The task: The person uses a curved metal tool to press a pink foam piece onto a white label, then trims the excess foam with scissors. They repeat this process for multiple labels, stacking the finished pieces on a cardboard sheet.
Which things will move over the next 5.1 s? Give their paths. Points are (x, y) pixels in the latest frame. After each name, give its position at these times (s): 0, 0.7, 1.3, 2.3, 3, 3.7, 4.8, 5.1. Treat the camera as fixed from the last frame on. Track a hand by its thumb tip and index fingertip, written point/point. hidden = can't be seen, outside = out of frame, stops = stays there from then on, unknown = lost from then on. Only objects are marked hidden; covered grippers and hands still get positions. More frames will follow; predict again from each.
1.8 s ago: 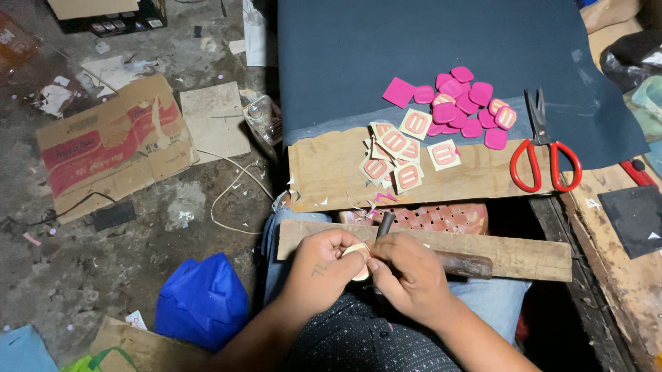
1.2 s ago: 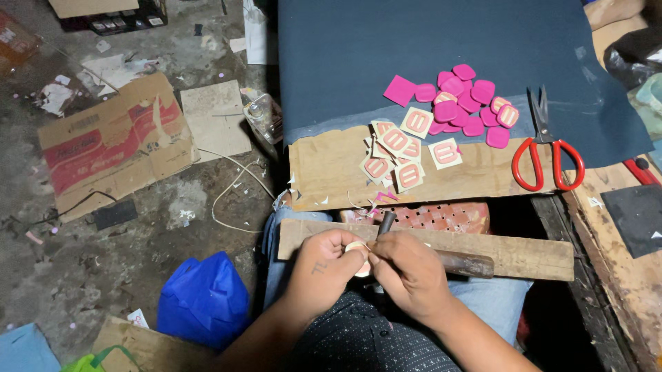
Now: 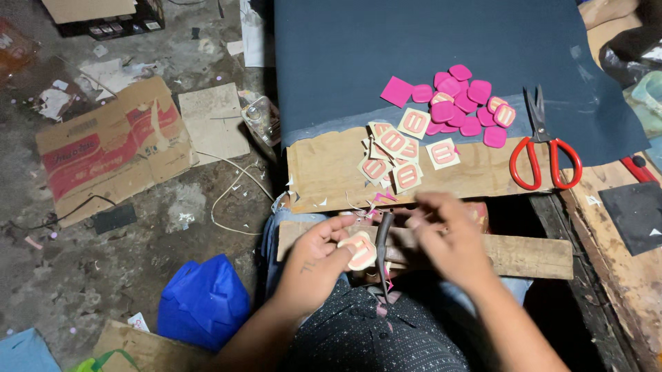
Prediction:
cream and pink printed label: (358, 251) (353, 244) (334, 226) (355, 229) (347, 231) (346, 234) (353, 233) (354, 232)
red-handled scissors: (541, 139) (540, 139) (508, 167) (389, 260) (396, 270) (402, 268) (391, 267) (392, 268)
left hand: (352, 248)/(355, 223) (346, 238)/(347, 224) (343, 231)/(347, 217) (356, 223)/(353, 222) stops
right hand: (417, 225)/(420, 202) (520, 161)/(555, 152) (493, 210)/(491, 198) (389, 284)/(382, 271) (398, 296)/(393, 280) (402, 295)/(400, 282) (391, 291)/(385, 280) (390, 293)/(387, 278)

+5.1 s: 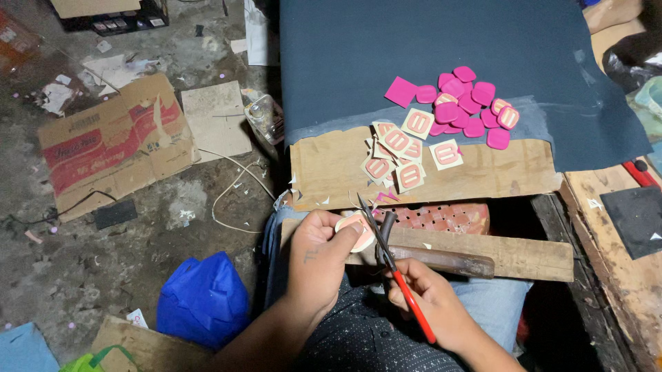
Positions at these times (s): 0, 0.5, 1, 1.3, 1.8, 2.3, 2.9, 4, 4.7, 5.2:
cream and pink printed label: (356, 231) (358, 240) (353, 237) (352, 226) (360, 230) (357, 232) (359, 233) (283, 234) (300, 233) (301, 233)
red-handled scissors: (394, 268) (395, 269) (400, 272) (402, 270) (396, 270) (399, 271) (402, 274) (551, 142) stops
wooden-handled hammer with curved metal head: (426, 258) (426, 258) (426, 258) (426, 258) (426, 258) (426, 258) (426, 258) (426, 258) (428, 254) (333, 184)
left hand: (355, 226)/(350, 223) (362, 238)/(358, 227) (356, 235)/(360, 223) (347, 226)/(341, 210) (358, 232)/(352, 222) (354, 234)/(350, 222) (361, 238)/(362, 220) (278, 234)/(281, 224) (295, 229)/(295, 227) (296, 230)/(297, 226)
right hand: (390, 293)/(387, 278) (391, 295)/(388, 279) (403, 301)/(400, 287) (402, 296)/(395, 281) (393, 294)/(388, 280) (400, 296)/(395, 289) (400, 301)/(396, 287) (541, 155)/(570, 150) (461, 282)/(468, 240) (327, 220)/(347, 202)

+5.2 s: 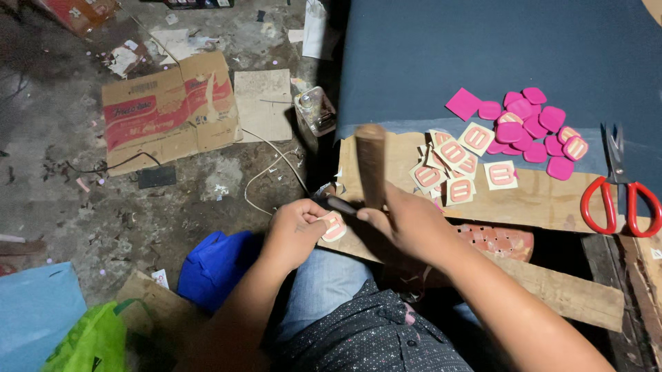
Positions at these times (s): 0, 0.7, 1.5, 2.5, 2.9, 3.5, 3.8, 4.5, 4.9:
wooden-handled hammer with curved metal head: (372, 184) (338, 186) (343, 176) (345, 174) (353, 182) (327, 179) (327, 176) (318, 187) (384, 183)
left hand: (327, 223)/(329, 219) (327, 226)/(327, 224) (322, 224)/(325, 222) (321, 225)/(318, 224) (324, 229)/(324, 225) (323, 230)/(327, 227) (323, 230)/(325, 224) (322, 229)/(319, 229) (324, 230)/(324, 224)
right hand: (363, 218)/(384, 204) (350, 228)/(369, 215) (348, 220)/(361, 203) (355, 222)/(360, 202) (353, 227)/(364, 210) (345, 222)/(357, 202) (347, 219)/(357, 199) (348, 225)/(356, 207) (368, 228)/(372, 214)

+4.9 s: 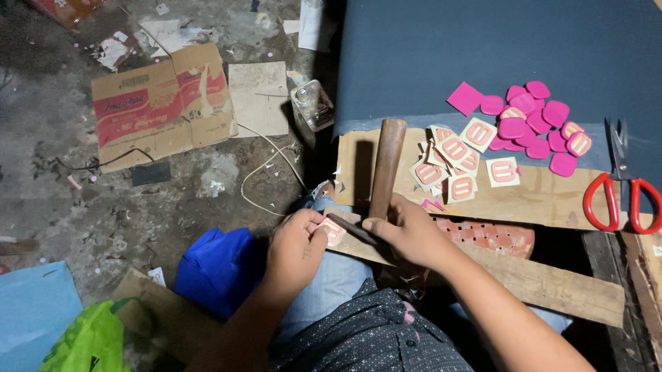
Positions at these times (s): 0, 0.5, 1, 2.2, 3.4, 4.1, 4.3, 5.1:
wooden-handled hammer with curved metal head: (384, 180) (355, 185) (416, 185) (344, 187) (352, 182) (343, 185) (348, 190) (340, 183)
right hand: (368, 226)/(372, 211) (362, 232)/(376, 210) (386, 223)/(391, 218) (356, 230)/(366, 214) (352, 227)/(362, 212) (354, 228)/(363, 212) (354, 232)/(366, 217) (351, 227)/(362, 210)

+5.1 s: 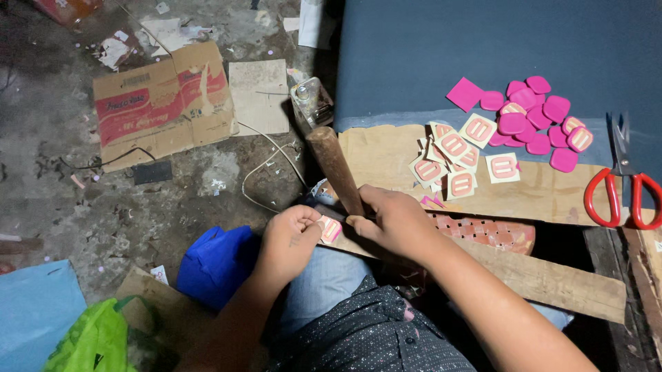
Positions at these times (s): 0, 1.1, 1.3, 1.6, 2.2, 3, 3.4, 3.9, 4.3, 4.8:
wooden-handled hammer with curved metal head: (339, 180) (347, 183) (344, 180) (347, 186) (346, 177) (335, 178) (335, 187) (341, 191) (347, 192) (349, 187)

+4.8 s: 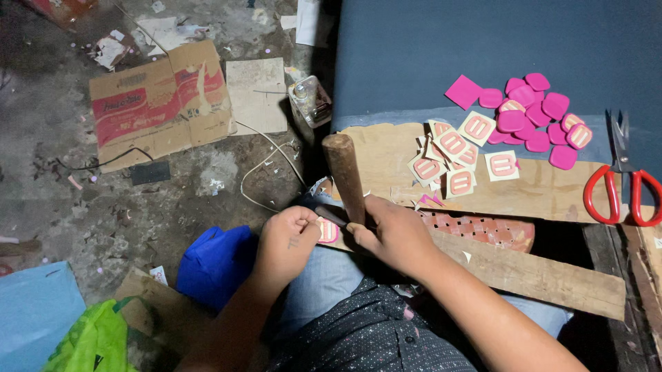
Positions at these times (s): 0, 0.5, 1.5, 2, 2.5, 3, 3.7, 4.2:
wooden-handled hammer with curved metal head: (348, 186) (350, 184) (356, 204) (372, 201) (346, 181) (346, 194) (322, 188) (458, 195)
left hand: (317, 225)/(321, 227) (317, 221)/(315, 220) (316, 223)/(314, 218) (320, 224)/(321, 223) (318, 223)/(320, 221) (324, 232)/(318, 226) (326, 231)/(319, 230) (335, 233)/(325, 225)
right hand: (353, 231)/(360, 217) (354, 228)/(361, 215) (353, 243)/(362, 230) (355, 241)/(362, 221) (350, 226)/(360, 215) (354, 236)/(365, 221) (347, 228)/(356, 209) (418, 228)/(420, 218)

